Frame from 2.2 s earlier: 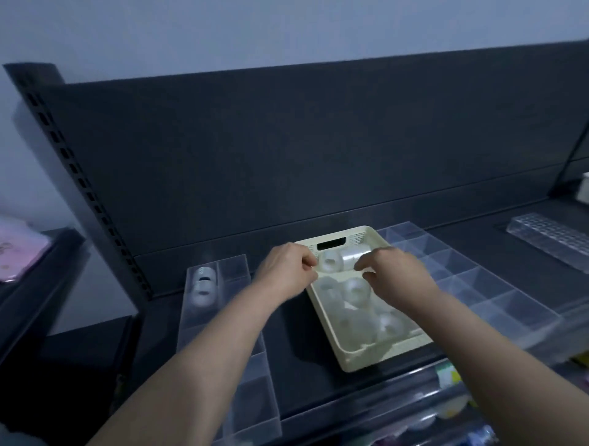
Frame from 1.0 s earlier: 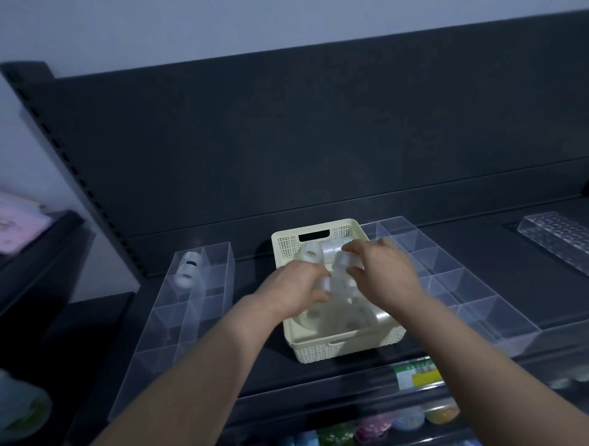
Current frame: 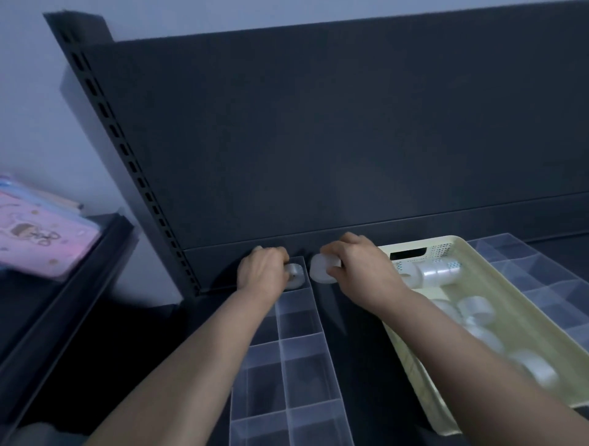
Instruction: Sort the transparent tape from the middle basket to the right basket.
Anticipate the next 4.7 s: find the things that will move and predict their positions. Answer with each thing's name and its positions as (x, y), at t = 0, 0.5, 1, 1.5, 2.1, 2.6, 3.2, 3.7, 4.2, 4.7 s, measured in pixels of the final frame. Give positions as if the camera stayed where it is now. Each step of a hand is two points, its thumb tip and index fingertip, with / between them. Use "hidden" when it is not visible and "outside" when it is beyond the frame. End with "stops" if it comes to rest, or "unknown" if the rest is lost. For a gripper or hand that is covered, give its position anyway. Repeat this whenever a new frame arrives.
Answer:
transparent tape roll: (294, 275) (259, 278) (259, 278) (261, 275) (262, 274) (257, 274) stops
transparent tape roll: (323, 268) (292, 278) (293, 280) (292, 275) stops
transparent tape roll: hidden hidden hidden hidden hidden hidden hidden (448, 300) (312, 268) (264, 313)
transparent tape roll: hidden hidden hidden hidden hidden hidden hidden (508, 299) (377, 286) (290, 312)
left hand: (282, 266)/(285, 257) (245, 269)/(256, 260) (236, 283)/(253, 271) (253, 287)/(254, 278) (250, 271)/(254, 266) (397, 283)/(404, 279) (454, 314)/(462, 301) (446, 305)/(439, 290) (297, 267)/(299, 248) (249, 309)/(258, 296)
right hand: (332, 262)/(319, 246) (297, 277)/(287, 264) (310, 273)/(295, 264) (310, 306)/(290, 296) (306, 303)/(291, 294) (457, 301)/(434, 289) (497, 293)/(484, 281) (511, 289)/(493, 265) (378, 274)/(369, 253) (294, 301)/(290, 279)

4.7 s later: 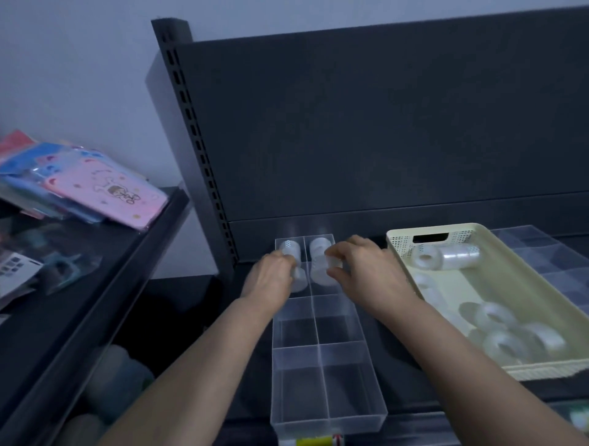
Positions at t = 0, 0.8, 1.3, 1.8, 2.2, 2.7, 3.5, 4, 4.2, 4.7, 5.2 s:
transparent tape roll: (297, 278) (287, 270) (290, 272) stops
transparent tape roll: (324, 270) (291, 290) stops
transparent tape roll: hidden hidden hidden hidden (409, 249) (393, 244) (330, 275) (323, 269) stops
transparent tape roll: hidden hidden hidden hidden hidden hidden (377, 273) (327, 283) (326, 286) (332, 287) (337, 288)
left hand: (285, 272)/(293, 264) (262, 258)/(274, 246) (344, 257)/(354, 251) (444, 297)/(436, 276) (415, 241)/(402, 236) (396, 239)/(390, 232) (325, 269)/(327, 259) (288, 257)/(293, 249) (286, 255)/(290, 247) (354, 249)/(359, 242) (440, 256)/(447, 246)
right hand: (328, 262)/(324, 245) (289, 280)/(284, 265) (404, 270)/(391, 266) (505, 288)/(489, 277) (447, 279)/(427, 270) (431, 274)/(416, 261) (382, 264)/(369, 247) (332, 270)/(325, 266) (333, 271)/(322, 268) (400, 265)/(385, 262) (521, 278)/(499, 268)

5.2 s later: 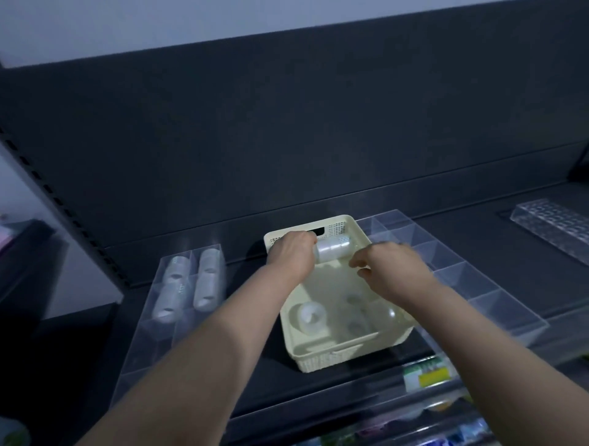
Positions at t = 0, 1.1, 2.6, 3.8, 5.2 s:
transparent tape roll: (318, 250) (270, 238) (164, 329) stops
transparent tape roll: (329, 247) (303, 240) (158, 350) (162, 345) (162, 345)
transparent tape roll: (311, 317) (311, 317) (311, 317) (311, 317) (199, 323)
left hand: (303, 253)/(313, 242) (265, 237)/(261, 226) (97, 325)/(109, 306) (307, 296)/(310, 287) (192, 318)/(188, 295)
right hand: (361, 262)/(348, 256) (301, 241)/(298, 222) (151, 346)/(142, 331) (356, 277)/(342, 269) (219, 318)/(216, 298)

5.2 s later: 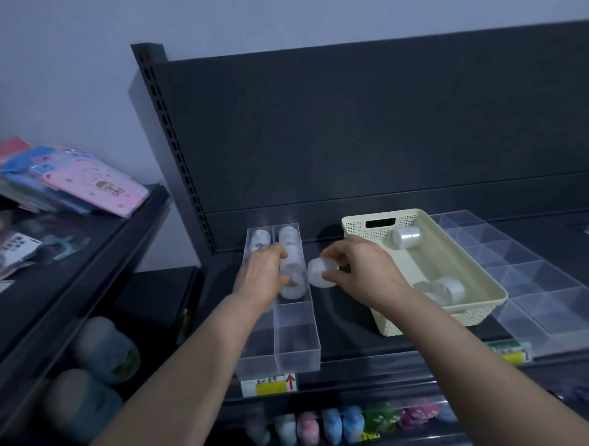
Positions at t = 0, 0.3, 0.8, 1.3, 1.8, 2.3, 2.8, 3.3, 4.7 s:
transparent tape roll: (293, 280) (259, 299) (261, 303) (261, 303) (261, 303) (261, 303) hidden hidden hidden
transparent tape roll: (322, 272) (290, 286) stops
transparent tape roll: (448, 291) (448, 291) (448, 291) (448, 291) (413, 252) (387, 221) (344, 224) (249, 319) hidden
transparent tape roll: (402, 238) (402, 238) (402, 238) (402, 238) (402, 238) (391, 235) (376, 232) (291, 289) hidden
left hand: (288, 276)/(284, 257) (255, 265)/(255, 252) (265, 258)/(274, 249) (394, 264)/(398, 257) (420, 247)/(396, 236) (372, 223)/(367, 215) (331, 223)/(338, 213) (250, 309)/(257, 301) (315, 258)/(330, 248)
right hand: (325, 272)/(322, 256) (288, 280)/(281, 266) (308, 272)/(300, 266) (458, 258)/(439, 256) (459, 242)/(442, 241) (390, 237)/(399, 228) (385, 226)/(386, 229) (289, 286)/(284, 264) (362, 283)/(349, 280)

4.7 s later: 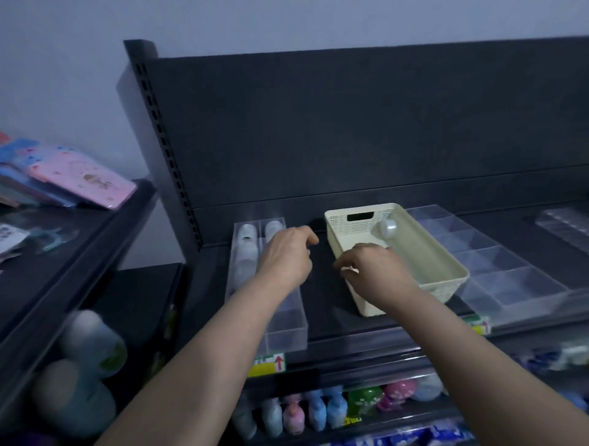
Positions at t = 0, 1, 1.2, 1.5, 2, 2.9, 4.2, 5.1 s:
cream plastic basket: (396, 257) (396, 257) (396, 257) (396, 257) (396, 257) (396, 257) (383, 256) (495, 233)
transparent tape roll: hidden (367, 232) (365, 221) (353, 221) (286, 301) (252, 304) hidden hidden
transparent tape roll: (387, 228) (376, 224) (373, 223) (369, 222) (318, 259) (288, 312) (278, 307) (278, 307)
left hand: (301, 245)/(315, 236) (355, 224)/(349, 222) (353, 214)/(348, 212) (346, 217)/(344, 212) (286, 297)/(288, 289) (242, 285)/(246, 275) (368, 261)/(348, 246) (470, 227)/(435, 209)
right hand: (344, 267)/(333, 265) (396, 221)/(385, 216) (393, 220)/(384, 212) (388, 218)/(372, 204) (330, 255)/(316, 235) (290, 314)/(273, 297) (405, 256)/(415, 240) (530, 248)/(546, 226)

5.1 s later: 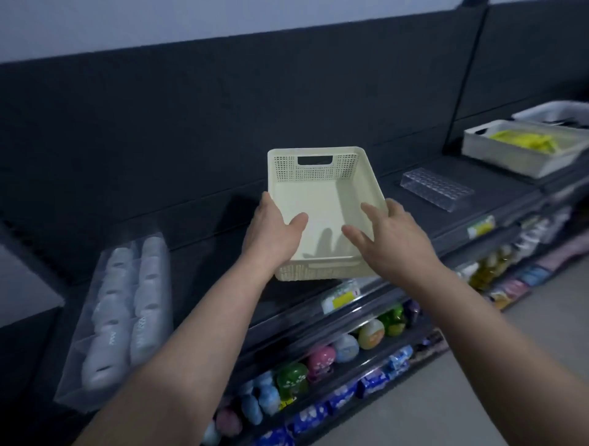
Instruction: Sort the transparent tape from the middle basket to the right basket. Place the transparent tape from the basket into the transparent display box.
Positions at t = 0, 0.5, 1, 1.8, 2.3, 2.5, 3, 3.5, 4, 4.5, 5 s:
cream plastic basket: (322, 213) outside outside outside outside outside outside outside outside hidden hidden
white basket of yellow glue sticks: (525, 147) (525, 147) (525, 147) (525, 147) (525, 147) (525, 147) (525, 147) (525, 147) (525, 147) (509, 153) (516, 146)
left hand: (303, 212)/(279, 199) (575, 206)/(532, 190) outside outside outside outside outside outside (561, 119)/(544, 118) (521, 143)/(504, 149) (527, 138)/(513, 136)
right hand: (345, 222)/(364, 198) outside outside outside outside outside outside outside (588, 115)/(571, 113) (552, 136)/(544, 124) (558, 125)/(551, 123)

